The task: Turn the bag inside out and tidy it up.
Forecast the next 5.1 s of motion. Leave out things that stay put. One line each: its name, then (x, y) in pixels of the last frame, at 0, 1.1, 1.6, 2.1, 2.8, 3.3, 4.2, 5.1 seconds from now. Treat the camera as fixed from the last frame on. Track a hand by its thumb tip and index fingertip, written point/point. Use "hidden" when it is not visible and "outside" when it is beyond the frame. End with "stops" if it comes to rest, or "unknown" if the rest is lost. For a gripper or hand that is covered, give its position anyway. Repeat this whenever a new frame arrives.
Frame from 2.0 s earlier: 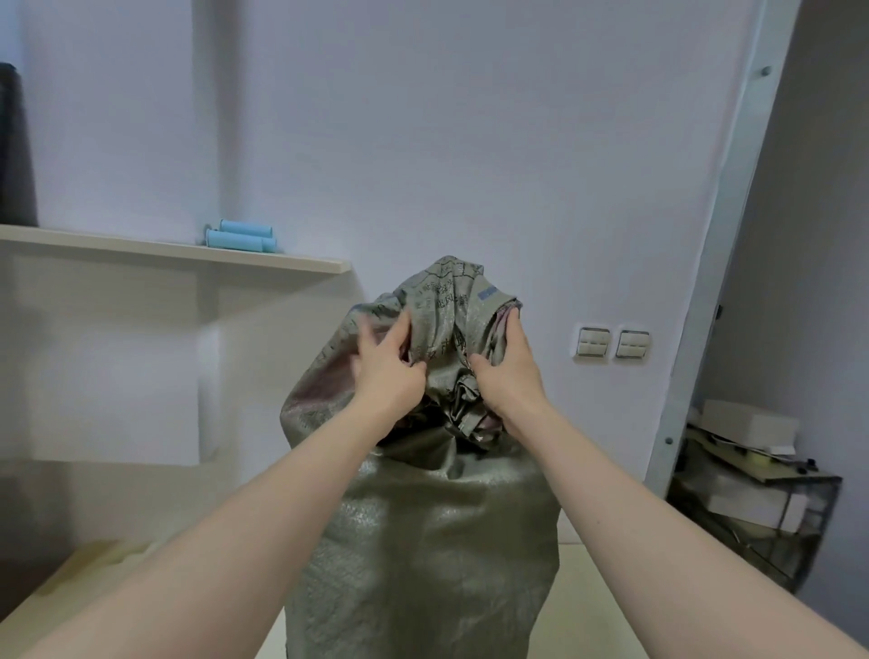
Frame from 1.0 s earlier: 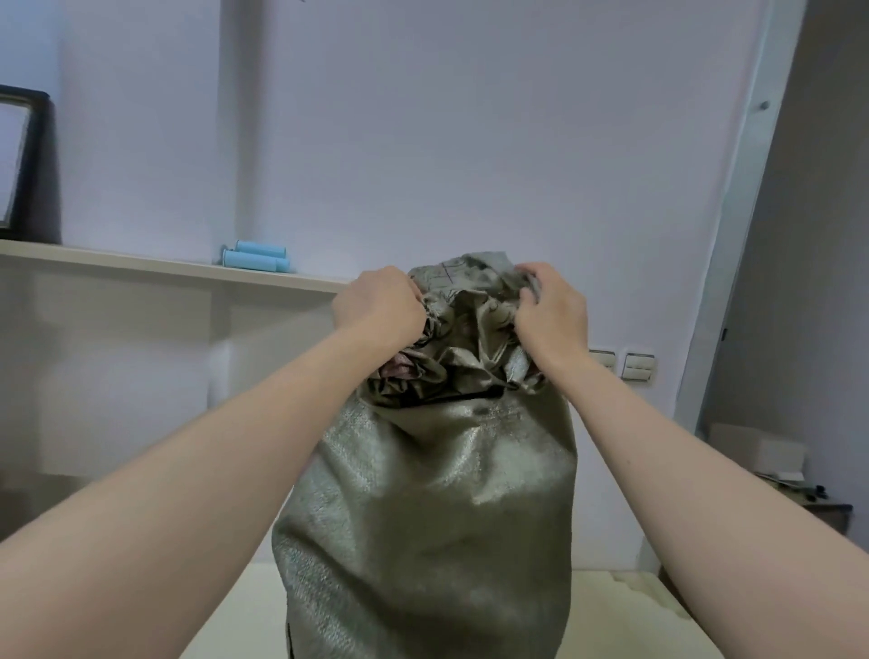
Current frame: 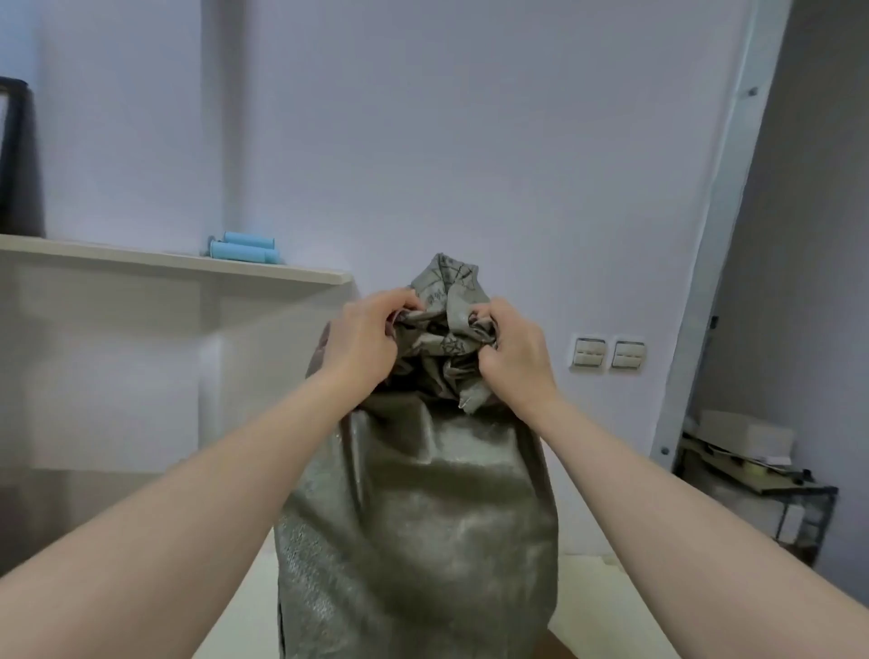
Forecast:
gray-green woven sack: (424, 469) (415, 483) (409, 451) (424, 460) (431, 444) (423, 481) (429, 490) (431, 484)
left hand: (373, 328)/(421, 303) (435, 380)/(376, 313) (374, 316)/(419, 265) (360, 315)/(385, 259) (368, 301)/(384, 272) (348, 368)/(369, 333) (414, 391)/(409, 332) (353, 414)/(363, 373)
right hand: (498, 349)/(476, 322) (433, 367)/(518, 352) (472, 319)/(462, 274) (480, 315)/(487, 295) (517, 284)/(528, 291) (438, 363)/(444, 324) (477, 376)/(471, 346) (431, 417)/(462, 348)

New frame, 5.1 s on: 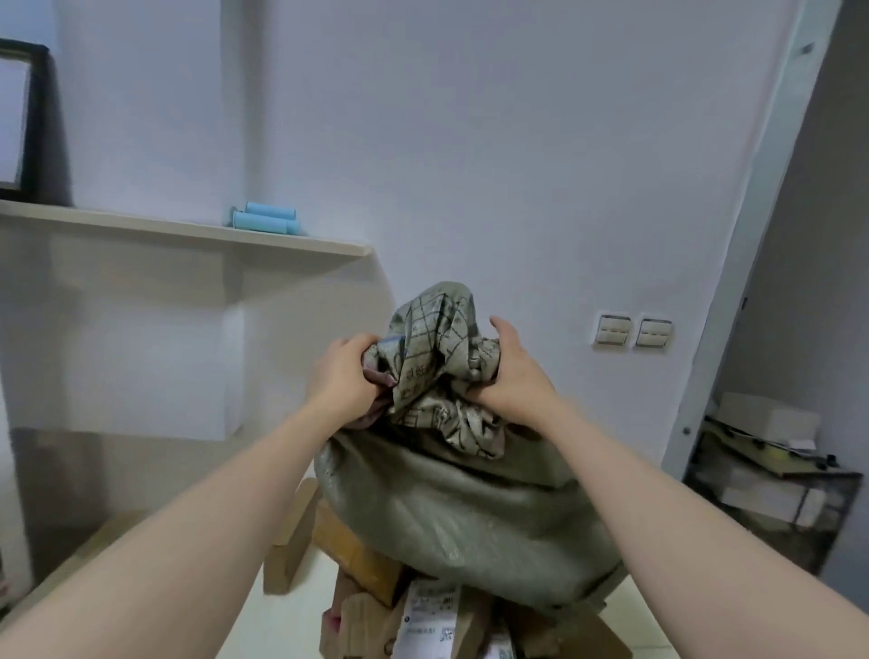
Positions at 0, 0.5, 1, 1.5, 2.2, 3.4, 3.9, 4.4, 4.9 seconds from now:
gray-green woven sack: (455, 455) (454, 473) (448, 418) (428, 409) (456, 433) (449, 434) (457, 419) (456, 375) (443, 390)
left hand: (378, 384)/(387, 344) (376, 428)/(389, 385) (379, 382)/(391, 330) (381, 348)/(387, 299) (452, 422)/(394, 317) (460, 379)/(417, 407) (445, 388)/(379, 384) (387, 301)/(325, 322) (363, 317)/(368, 315)
right hand: (456, 388)/(487, 321) (446, 434)/(500, 370) (495, 397)/(489, 342) (479, 377)/(476, 313) (424, 363)/(502, 329) (488, 427)/(476, 434) (488, 404)/(496, 384) (509, 324)/(513, 299) (509, 330)/(517, 295)

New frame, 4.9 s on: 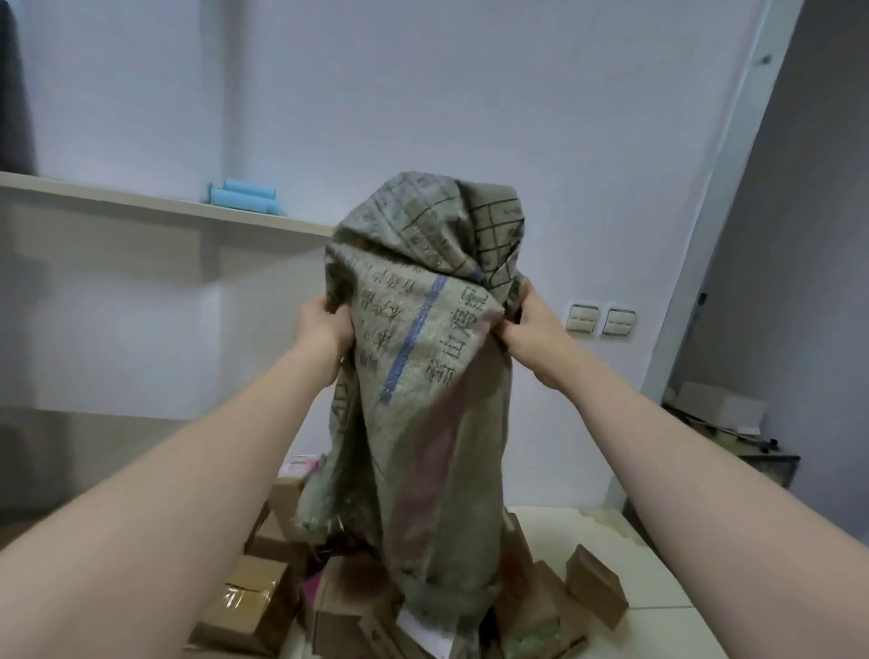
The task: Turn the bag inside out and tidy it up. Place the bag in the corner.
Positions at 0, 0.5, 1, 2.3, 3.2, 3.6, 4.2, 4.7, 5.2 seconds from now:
gray-green woven sack: (421, 367) (439, 393) (433, 362) (396, 367) (390, 385) (411, 419) (375, 416) (343, 471) (133, 463)
left hand: (345, 295)/(350, 294) (464, 307)/(421, 318) (440, 352)/(386, 314) (387, 438)/(396, 358) (347, 423)/(386, 374) (373, 420)/(371, 380) (359, 425)/(319, 430) (313, 445)/(273, 462) (61, 423)/(10, 398)
right hand: (484, 311)/(493, 278) (472, 328)/(502, 334) (449, 368)/(451, 373) (470, 395)/(479, 375) (473, 353)/(488, 304) (487, 375)/(452, 396) (342, 476)/(399, 428) (338, 508)/(370, 463) (144, 491)/(168, 421)

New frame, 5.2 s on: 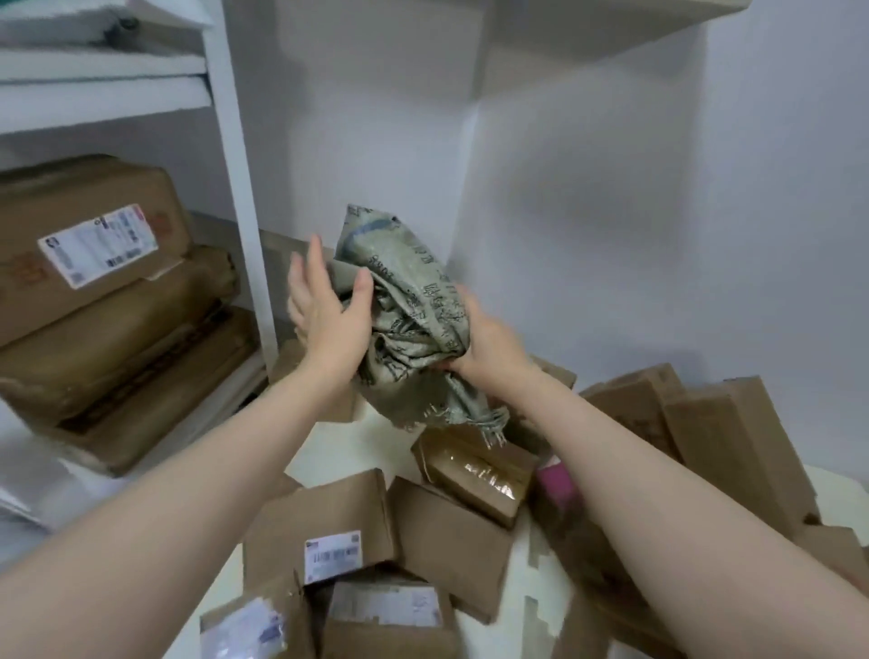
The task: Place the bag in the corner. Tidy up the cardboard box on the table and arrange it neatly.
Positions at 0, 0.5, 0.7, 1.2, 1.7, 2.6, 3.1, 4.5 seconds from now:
gray-green woven sack: (405, 319) (364, 304) (359, 308) (365, 326) (357, 323) stops
brown box with clear tape: (636, 538) (636, 538) (636, 538) (636, 538) (636, 538) (657, 539) (553, 501) (524, 568)
box with red logo and green tape: (819, 591) (819, 591) (819, 591) (819, 591) (819, 591) (819, 591) (851, 579) outside
left hand: (363, 268)/(316, 230) (363, 312)/(346, 281) (358, 321)/(365, 300) (361, 348)/(364, 322) (380, 373)/(379, 382) (693, 595)/(707, 498) (563, 516)/(563, 427) outside/(668, 593)
right hand: (429, 358)/(448, 282) (391, 331)/(386, 297) (384, 329)/(387, 303) (378, 371)/(393, 320) (416, 389)/(419, 393) (717, 618)/(710, 571) (722, 506)/(720, 487) outside/(681, 593)

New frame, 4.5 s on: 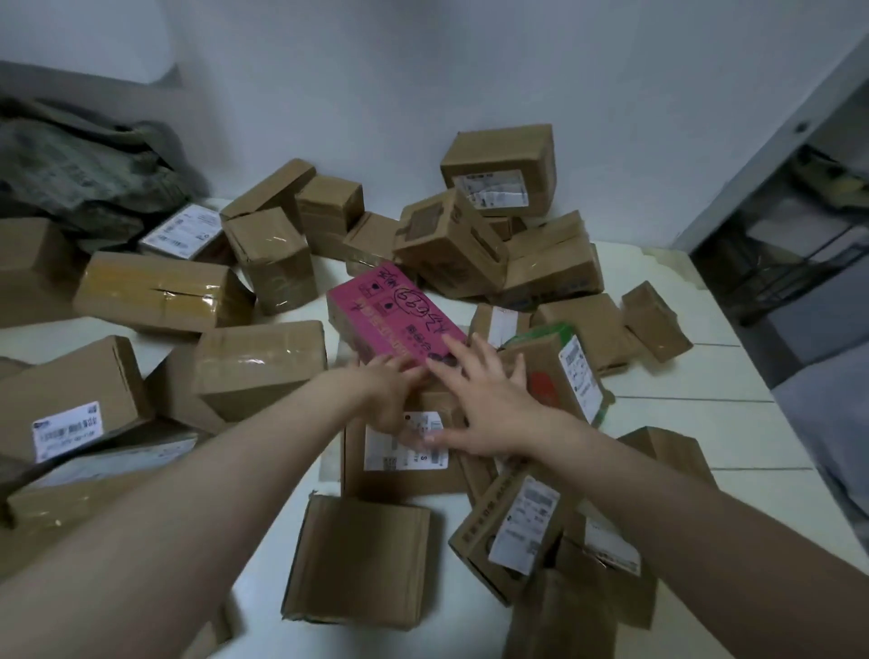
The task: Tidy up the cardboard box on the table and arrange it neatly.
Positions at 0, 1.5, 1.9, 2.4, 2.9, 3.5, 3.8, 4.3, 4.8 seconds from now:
pink box: (394, 319) (394, 319) (394, 319) (404, 318) (304, 341) (267, 330) (255, 331) stops
brown box with clear tape: (261, 367) (261, 367) (125, 378) (128, 385) stops
labeled box with dark cutout: (451, 245) (451, 245) (451, 245) (431, 239) (455, 284) (487, 299) (451, 298) (456, 308) (456, 308)
large deep cardboard box: (500, 170) (500, 170) (500, 170) (500, 170) (500, 170) (500, 170) (500, 170) (431, 189) (388, 211)
taped box with blue print: (550, 261) (550, 261) (550, 261) (550, 261) (550, 261) (550, 261) (550, 261) (573, 261) (574, 268)
plain square mailer box: (358, 560) (388, 513) (384, 523) stops
left hand: (426, 443)/(430, 358) (196, 465)/(187, 408) (261, 375)/(248, 352) (403, 314)/(396, 279) (324, 335)/(287, 297) (353, 352)/(350, 344) (428, 253)/(428, 209) (439, 235)/(466, 202) (453, 281)/(444, 259)
right hand: (426, 434)/(428, 352) (370, 514)/(408, 442) (426, 392)/(455, 335) (422, 264)/(423, 237) (476, 329)/(464, 309) (484, 375)/(524, 358) (494, 243)/(504, 243) (513, 276)/(524, 250) (529, 320)/(535, 302)

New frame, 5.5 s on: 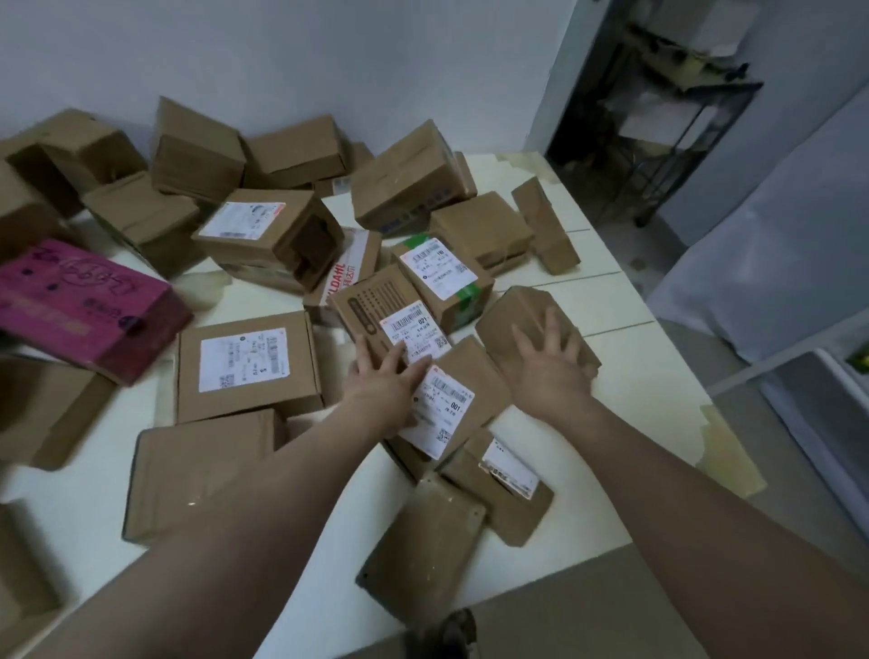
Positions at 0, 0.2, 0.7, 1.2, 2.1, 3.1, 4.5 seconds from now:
taped box with blue print: (407, 179) (407, 179) (407, 179) (407, 179) (407, 179) (392, 175) (402, 199)
small narrow labeled box: (546, 224) (546, 224) (546, 224) (557, 230) (548, 206) (543, 156) (543, 156)
small brown mailer box: (482, 231) (482, 231) (482, 231) (497, 230) (502, 196) (500, 152) (507, 138)
plain dark brown taped box: (534, 340) (551, 323) (535, 323) (541, 327) stops
flat labeled box with printed edge: (445, 405) (462, 383) (454, 399) (454, 399) (454, 399) (454, 399) hidden
slim box with white and red tape: (464, 174) (464, 174) (464, 174) (464, 174) (464, 174) (464, 174) (439, 135)
left hand: (415, 411)/(427, 346) (437, 390)/(440, 334) (475, 296)/(456, 250) (512, 242)/(486, 194) (550, 187)/(498, 156) (455, 166)/(443, 122) (382, 142)/(335, 132)
right hand: (522, 384)/(516, 324) (549, 363)/(551, 309) (554, 299)/(573, 270) (571, 225)/(591, 193) (580, 194)/(577, 194) (501, 168)/(495, 153) (437, 159)/(451, 134)

